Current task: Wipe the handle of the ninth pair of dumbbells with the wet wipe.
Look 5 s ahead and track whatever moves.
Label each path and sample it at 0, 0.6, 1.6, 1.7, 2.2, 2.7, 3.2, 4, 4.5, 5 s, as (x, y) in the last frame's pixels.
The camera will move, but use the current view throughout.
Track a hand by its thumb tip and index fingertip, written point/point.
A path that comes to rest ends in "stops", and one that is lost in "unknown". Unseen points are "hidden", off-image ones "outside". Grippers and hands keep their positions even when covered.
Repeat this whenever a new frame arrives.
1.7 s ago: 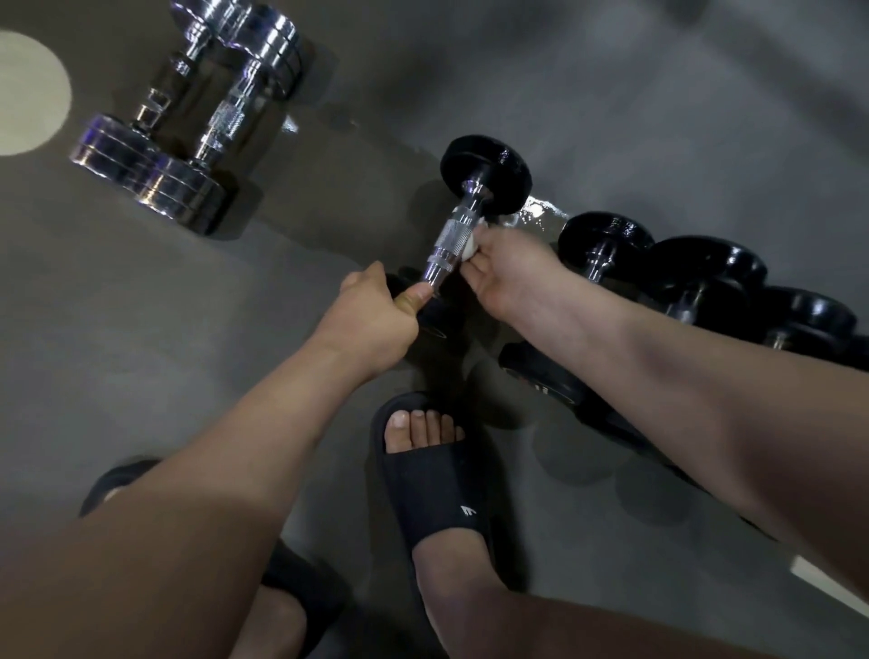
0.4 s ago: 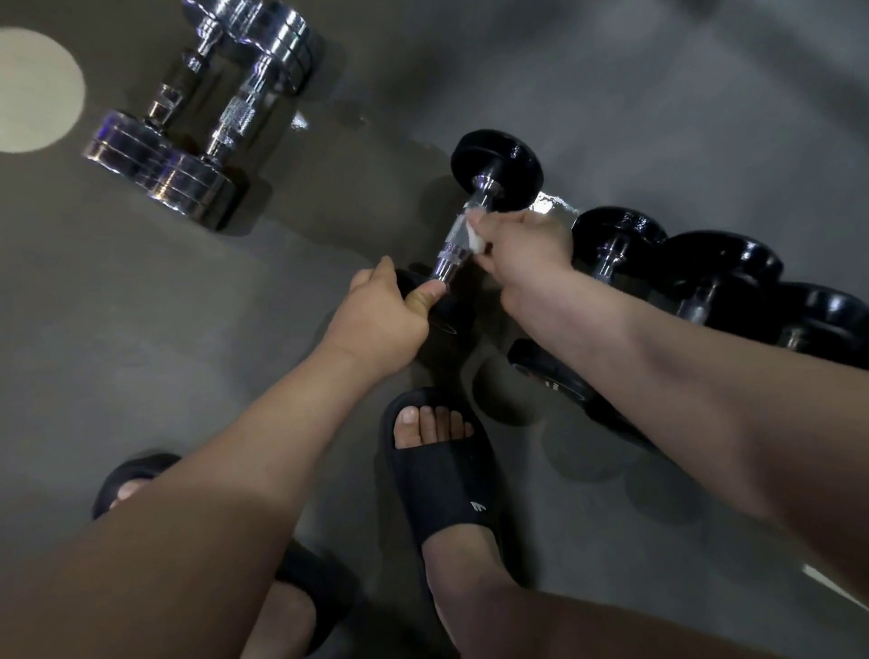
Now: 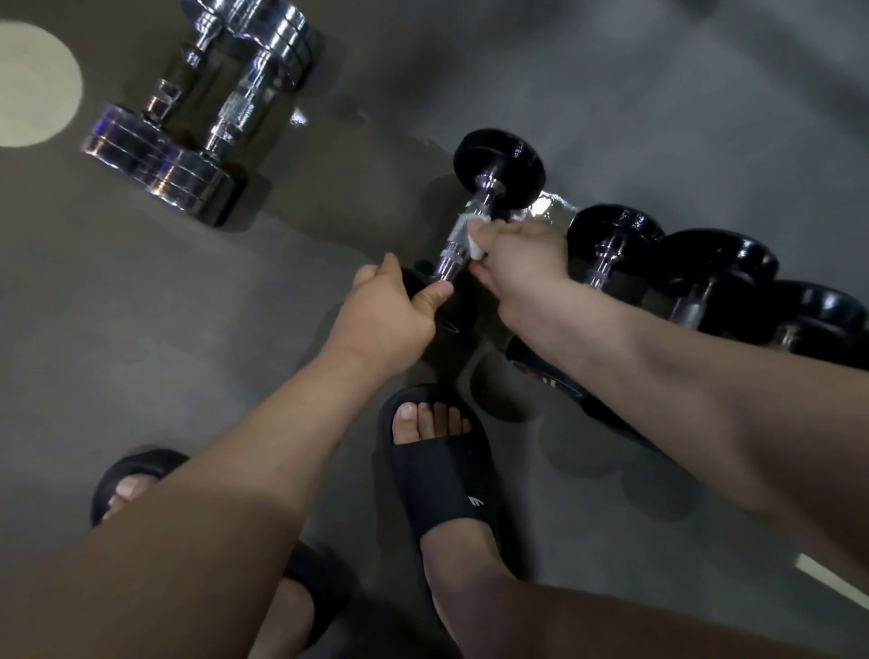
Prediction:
white wet wipe: (477, 239) (465, 272) (534, 236) (529, 246) (536, 234) (485, 285) (501, 277) (494, 289) (496, 279) (504, 278)
small black dumbbell with chrome handle: (464, 235) (468, 231) (509, 254) (508, 254) (508, 253) (507, 252) (510, 252) stops
left hand: (440, 282)/(384, 252) (440, 282)/(386, 256) (486, 303)/(443, 274) (484, 303)/(439, 274) (482, 301)/(439, 270) (478, 301)/(439, 272) (485, 269)/(501, 251) (503, 295)/(474, 287) (500, 297)/(471, 281) (508, 282)/(481, 275)
right hand: (469, 221)/(485, 234) (461, 265)/(464, 271) (529, 234)/(523, 237) (517, 236)/(516, 239) (526, 223)/(535, 235) (491, 293)/(483, 284) (527, 286)/(505, 266) (511, 312)/(512, 305) (493, 341)/(515, 326) (499, 339)/(516, 325)

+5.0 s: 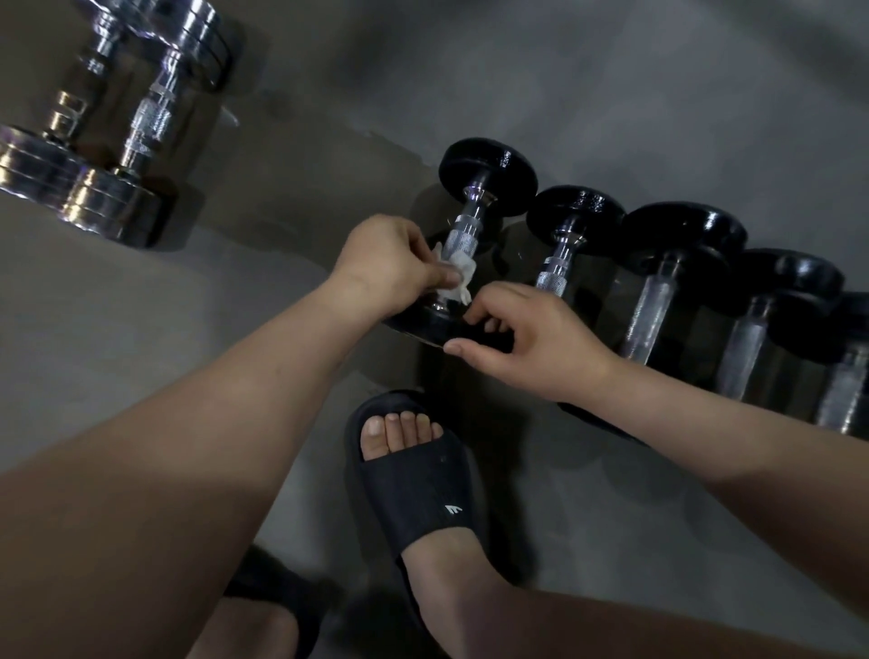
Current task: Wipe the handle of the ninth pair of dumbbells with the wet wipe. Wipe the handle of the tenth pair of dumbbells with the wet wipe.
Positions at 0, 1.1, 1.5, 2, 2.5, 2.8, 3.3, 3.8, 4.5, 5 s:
white wet wipe: (458, 274) (463, 209) (465, 206) (469, 201) (463, 234) (460, 254) (454, 288) (411, 264) (3, 200) outside
left hand: (462, 279)/(432, 274) (461, 226)/(466, 210) (499, 198)/(475, 200) (469, 206)/(450, 206) (491, 235)/(460, 227) (487, 192)/(462, 202) (467, 302)/(433, 291) (435, 276)/(392, 269) outside outside
right hand: (453, 343)/(472, 324) (454, 342)/(477, 325) (457, 339)/(483, 324) (456, 338)/(480, 322) (452, 338)/(490, 329) (453, 336)/(487, 327) (453, 342)/(477, 327) (459, 344)/(482, 336) (63, 178)/(75, 188) outside

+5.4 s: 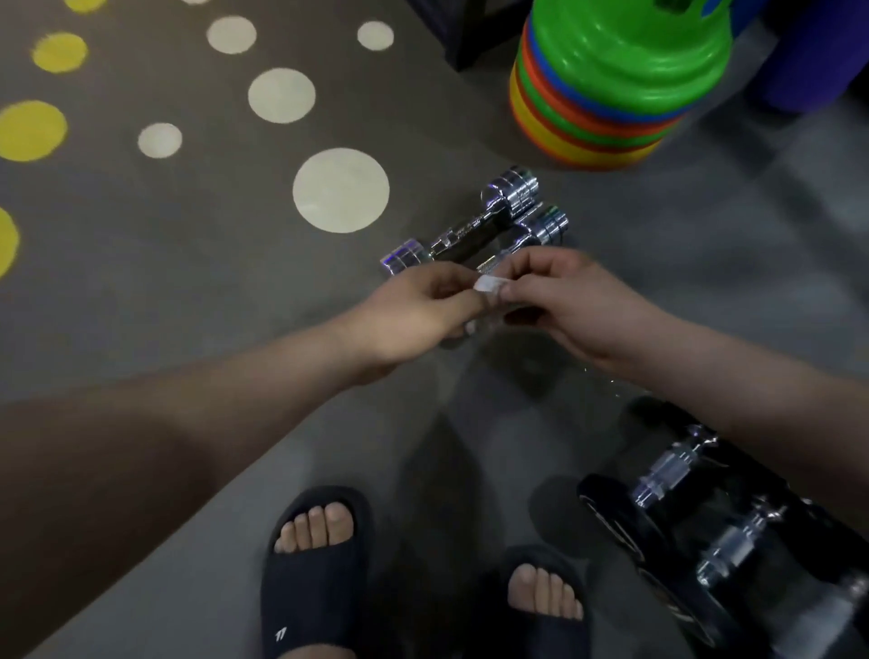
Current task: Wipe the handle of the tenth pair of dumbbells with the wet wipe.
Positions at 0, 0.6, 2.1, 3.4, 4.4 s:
white wet wipe: (487, 288) (493, 296) (513, 254) (511, 251) (510, 260)
small chrome dumbbell: (500, 258) (500, 258) (488, 273) stops
left hand: (494, 303)/(493, 310) (446, 287)/(441, 279) (418, 309)/(409, 311) (416, 309)/(416, 313) (420, 306)/(419, 312)
right hand: (494, 297)/(494, 289) (503, 299)/(511, 281) (519, 269)/(517, 252) (520, 267)/(514, 248) (495, 257)/(499, 262)

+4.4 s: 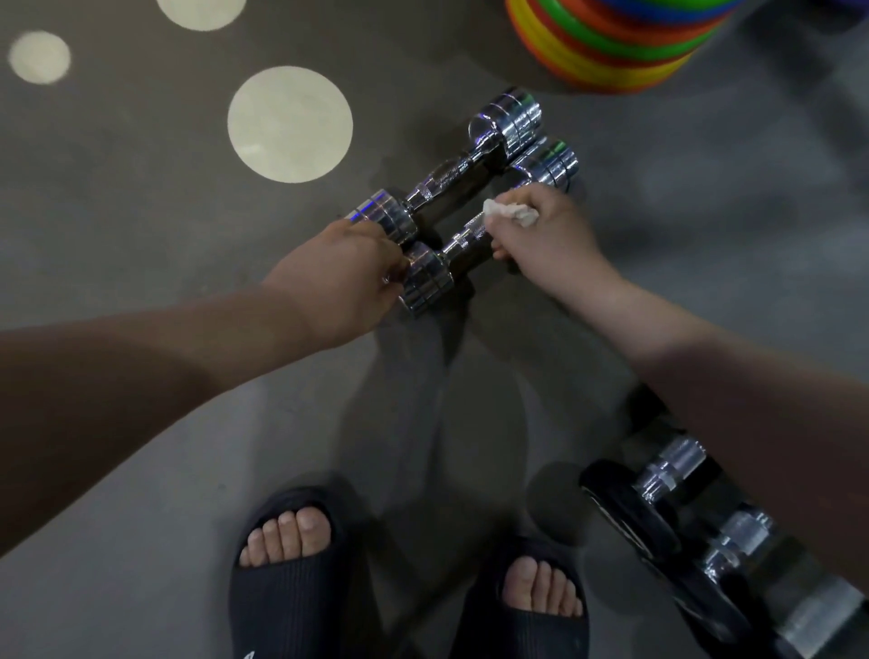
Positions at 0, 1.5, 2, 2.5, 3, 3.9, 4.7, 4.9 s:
white wet wipe: (508, 212) (450, 248) (509, 213) (508, 218) (505, 223) (511, 221) (521, 232) (517, 228)
small chrome dumbbell: (482, 226) (482, 228) (490, 236) (489, 236) (491, 240) (495, 245) stops
left hand: (394, 279)/(395, 282) (399, 293)/(389, 292) (411, 306)/(405, 297) (412, 305)/(406, 297) (413, 315)/(407, 303) (410, 315)/(411, 316) (413, 321)/(415, 325) (414, 322)/(416, 324)
right hand: (488, 209)/(494, 214) (469, 261)/(452, 245) (524, 224)/(520, 211) (521, 238)/(519, 216) (521, 238)/(509, 218) (523, 236)/(517, 224) (515, 239)/(518, 231) (528, 232)/(522, 227)

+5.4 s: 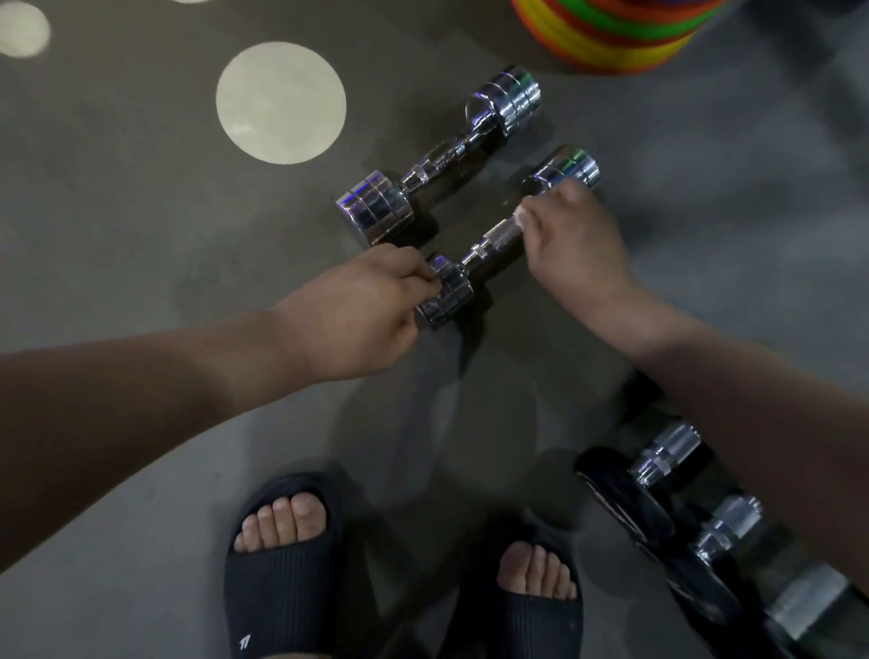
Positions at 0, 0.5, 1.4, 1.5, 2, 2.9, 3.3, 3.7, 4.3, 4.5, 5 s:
white wet wipe: (520, 215) (466, 266) (539, 229) (510, 256) (550, 226) (524, 255) (533, 248) (549, 255) (518, 289) (551, 264) (520, 287)
small chrome dumbbell: (500, 236) (505, 243) (519, 257) (522, 257) (524, 256) (524, 259) (523, 260) (528, 268) (544, 277) stops
left hand: (402, 315)/(427, 299) (403, 326)/(431, 307) (419, 338)/(447, 314) (423, 338)/(449, 318) (430, 335)/(449, 316) (431, 344)/(451, 320) (439, 338)/(453, 320) (431, 358)/(464, 334) (440, 383)/(468, 363) (439, 387)/(469, 368) (444, 388)/(474, 370)
right hand: (524, 213)/(530, 224) (473, 265)/(479, 269) (549, 234)/(553, 242) (519, 262)/(518, 260) (570, 246)/(564, 218) (540, 253)/(531, 246) (539, 252)/(536, 240) (559, 264)/(554, 254) (532, 306)/(514, 287) (559, 272)/(555, 271) (535, 310)/(517, 292)

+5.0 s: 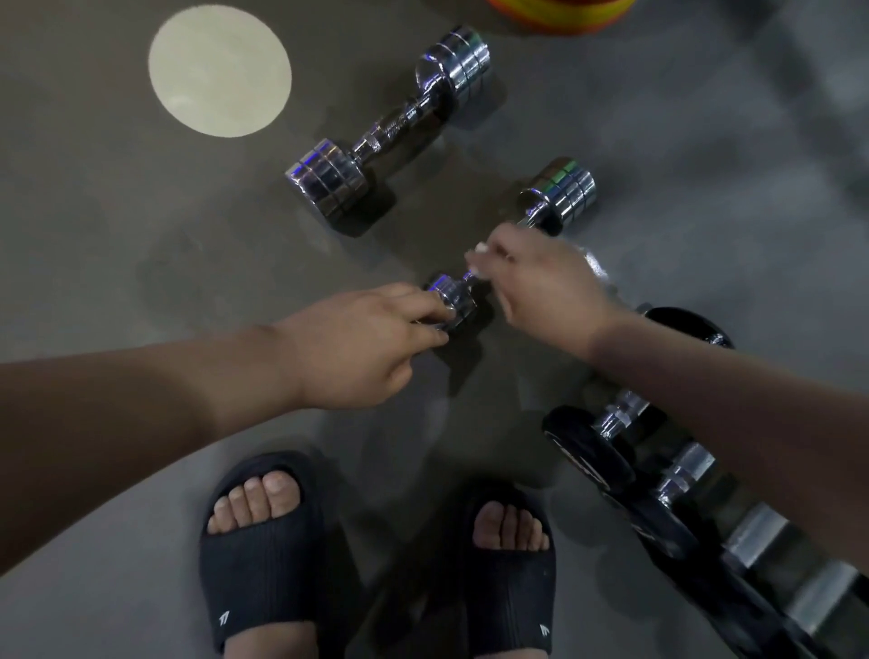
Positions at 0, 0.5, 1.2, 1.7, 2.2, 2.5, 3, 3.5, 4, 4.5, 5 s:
white wet wipe: (479, 254) (483, 257) (519, 261) (528, 260) (515, 247) (523, 245) (501, 282) (527, 267) (532, 268) (556, 260) (524, 275)
small chrome dumbbell: (502, 246) (507, 255) (520, 265) (527, 272) (548, 273) (516, 259) (520, 262) (524, 272) stops
left hand: (405, 355)/(436, 338) (417, 360)/(438, 354) (425, 369)/(442, 360) (454, 363)/(461, 349) (476, 368)/(452, 345) (479, 317)/(432, 279) (488, 339)/(422, 288) (496, 348)/(435, 295) stops
right hand: (495, 276)/(477, 260) (496, 278)/(480, 265) (535, 245)/(537, 245) (536, 268)/(526, 261) (524, 258)/(513, 238) (531, 253)/(521, 244) (508, 297)/(501, 286) (538, 266)/(534, 264) (557, 271)/(534, 263) (559, 264)/(567, 242) (538, 270)/(522, 258)

